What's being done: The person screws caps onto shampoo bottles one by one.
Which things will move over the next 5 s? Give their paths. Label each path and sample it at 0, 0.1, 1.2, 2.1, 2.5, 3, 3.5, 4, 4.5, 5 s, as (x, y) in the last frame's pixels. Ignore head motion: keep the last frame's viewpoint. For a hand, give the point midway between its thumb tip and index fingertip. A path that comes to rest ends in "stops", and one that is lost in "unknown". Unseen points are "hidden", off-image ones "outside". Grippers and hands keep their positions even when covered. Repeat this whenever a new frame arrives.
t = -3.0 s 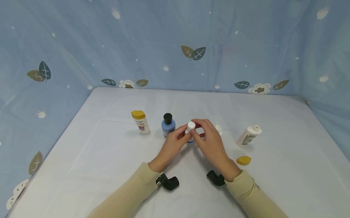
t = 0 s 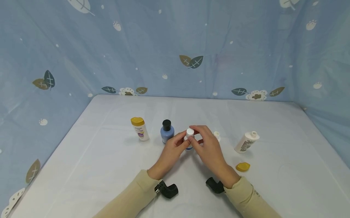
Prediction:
small white screw cap: hidden hidden hidden (217, 167) (217, 167) (217, 167) (217, 167) (215, 168) (218, 161) (225, 140)
left hand: (189, 136) (189, 136) (190, 136) (188, 132) (195, 135) (211, 138) (215, 135) (217, 138) stops
right hand: (188, 133) (188, 134) (188, 134) (198, 126) (204, 137) (217, 150) (215, 163) (213, 170) (215, 161) (221, 140)

